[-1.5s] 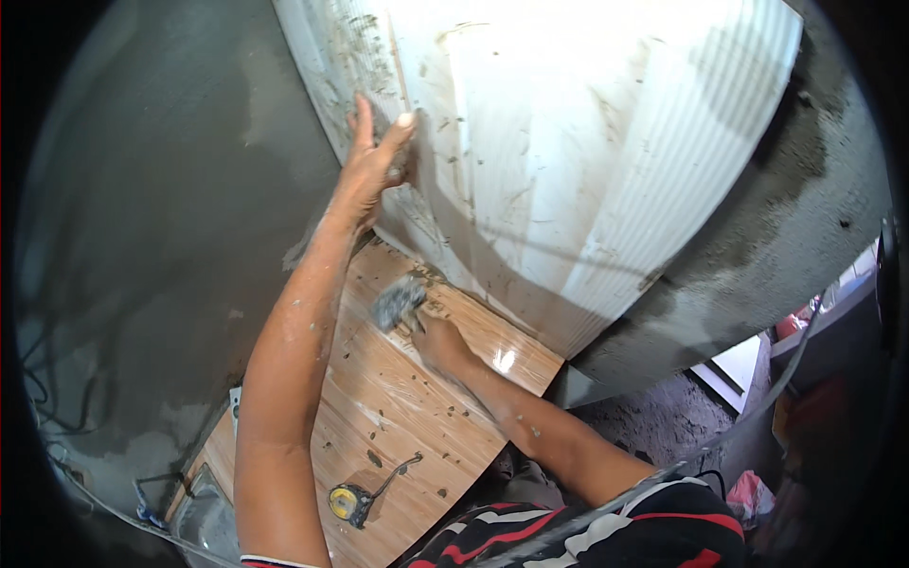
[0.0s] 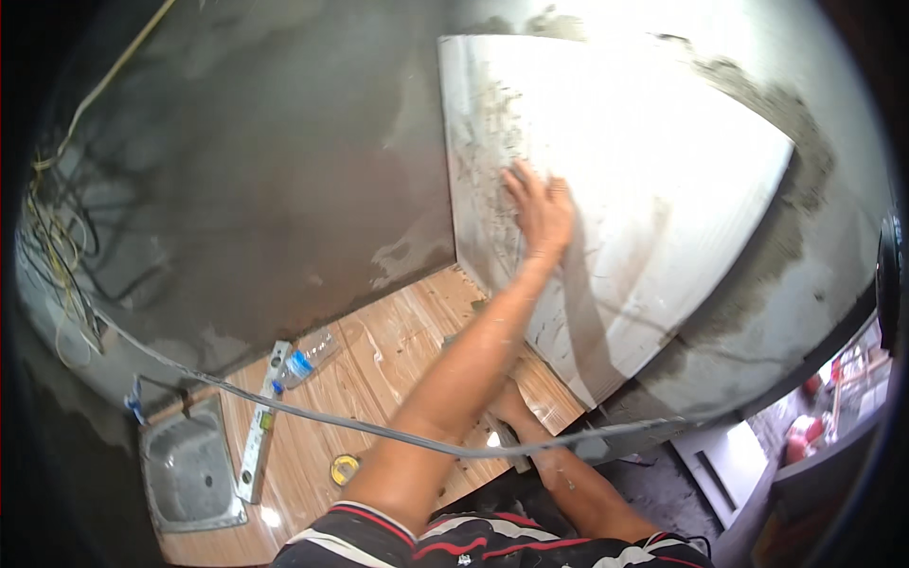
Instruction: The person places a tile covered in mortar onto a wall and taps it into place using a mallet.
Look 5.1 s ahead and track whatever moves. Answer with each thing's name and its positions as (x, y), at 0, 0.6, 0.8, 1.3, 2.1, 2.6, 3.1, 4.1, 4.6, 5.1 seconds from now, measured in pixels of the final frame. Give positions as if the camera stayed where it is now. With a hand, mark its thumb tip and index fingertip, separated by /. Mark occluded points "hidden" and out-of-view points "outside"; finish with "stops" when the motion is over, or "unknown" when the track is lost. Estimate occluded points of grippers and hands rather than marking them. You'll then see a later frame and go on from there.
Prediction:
rubber mallet with wooden handle: (508, 437) (491, 383) (497, 380) (458, 217) (450, 170) (443, 198) (454, 239) (485, 240) (464, 325) (462, 283)
left hand: (566, 180)/(517, 163) (473, 284)/(469, 274) (490, 298)/(485, 287) (521, 234)/(506, 228) (514, 207)/(484, 196) (508, 210)/(475, 195) (541, 231)/(507, 213) (487, 247)/(480, 228) (508, 155)/(477, 167) (512, 159)/(472, 167)
right hand: (474, 383)/(483, 363) (496, 409)/(503, 384) (498, 412)/(505, 391) (471, 256)/(470, 228) (452, 198)/(452, 192) (446, 205)/(455, 191) (448, 252)/(455, 256) (479, 285)/(482, 261) (466, 347)/(469, 337) (464, 307)/(471, 299)

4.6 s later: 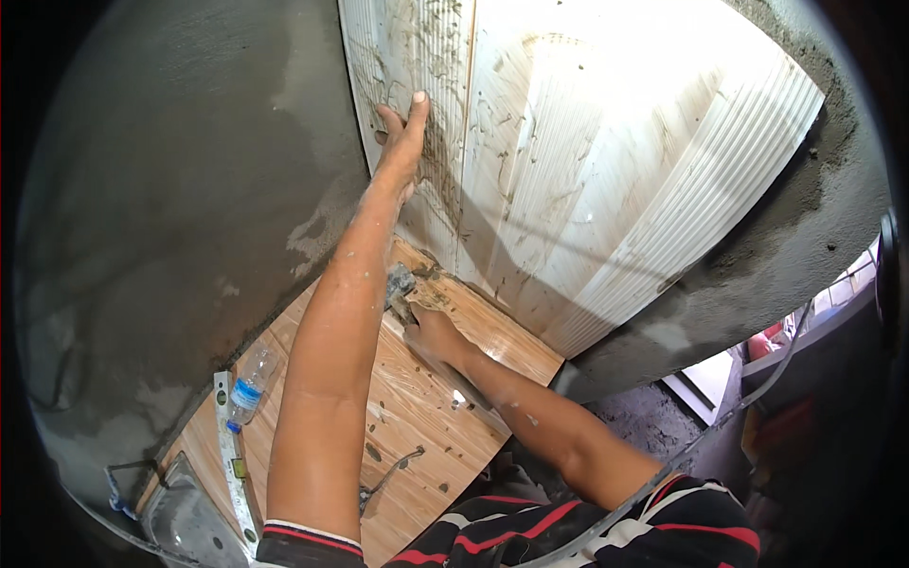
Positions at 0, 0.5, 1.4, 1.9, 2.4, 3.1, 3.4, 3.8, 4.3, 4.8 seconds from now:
rubber mallet with wooden handle: (402, 301) (388, 253) (349, 166) (355, 159) (345, 135) (339, 123) (328, 133) (331, 75) (319, 70) (312, 64)
right hand: (411, 326)/(411, 312) (397, 281)/(401, 268) (348, 206)/(361, 182) (350, 203)/(366, 175) (349, 180)/(366, 148) (342, 173)/(359, 141) (333, 169)/(350, 136) (332, 122)/(347, 90) (326, 112)/(342, 82) (316, 110)/(334, 88)

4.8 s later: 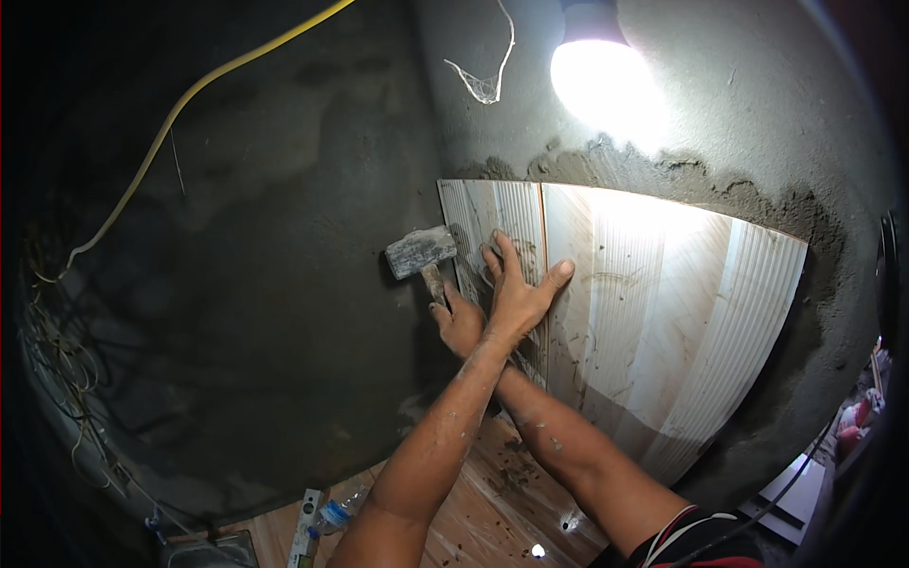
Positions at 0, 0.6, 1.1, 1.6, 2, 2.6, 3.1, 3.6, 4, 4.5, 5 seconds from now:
rubber mallet with wooden handle: (428, 267) (442, 277) (472, 398) (520, 413) (507, 355) (513, 446) (540, 491) stops
left hand: (563, 271)/(486, 241) (570, 267)/(492, 239) (557, 277)/(488, 241) (509, 236)/(481, 172) (533, 232)/(511, 171) (527, 229)/(505, 174) (532, 298)/(502, 262) (550, 389)/(532, 378) (477, 325)/(458, 322) (500, 284)/(468, 263) (518, 226)/(489, 177)
right hand: (433, 309)/(446, 289) (444, 318)/(459, 292) (468, 424)/(475, 400) (525, 453)/(535, 425) (515, 396)/(524, 365) (528, 475)/(535, 448) (551, 515)/(549, 497) (545, 513)/(549, 494) (549, 515)/(552, 495) stops

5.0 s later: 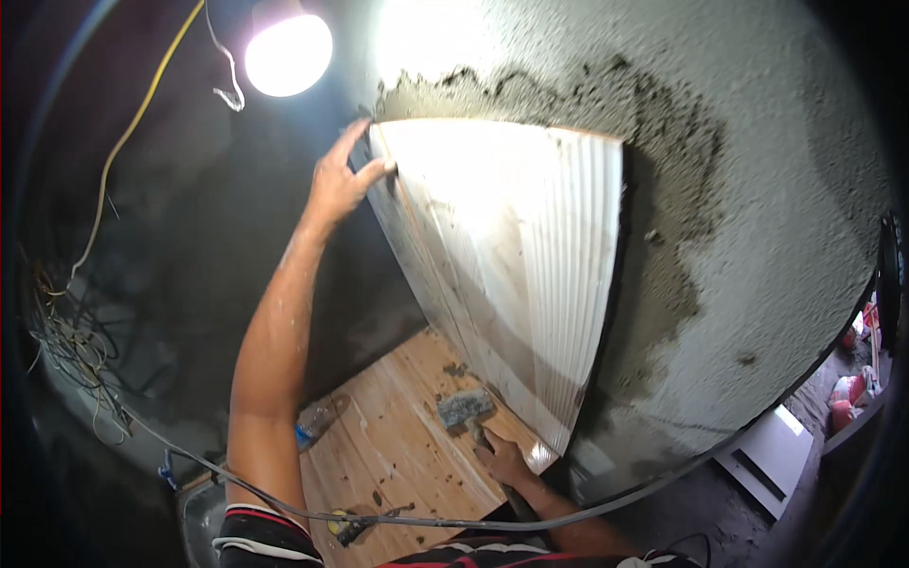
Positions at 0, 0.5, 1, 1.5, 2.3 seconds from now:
rubber mallet with wooden handle: (472, 420) (429, 381) (433, 355) (405, 304) (466, 469)
left hand: (388, 165)/(363, 124) (396, 171)/(369, 117) (401, 168)/(372, 113) (391, 159)/(374, 121) (531, 215)/(540, 186)
right hand: (478, 451)/(484, 431) (441, 417)/(448, 393) (443, 388)/(449, 363) (415, 347)/(424, 316) (476, 499)/(479, 472)

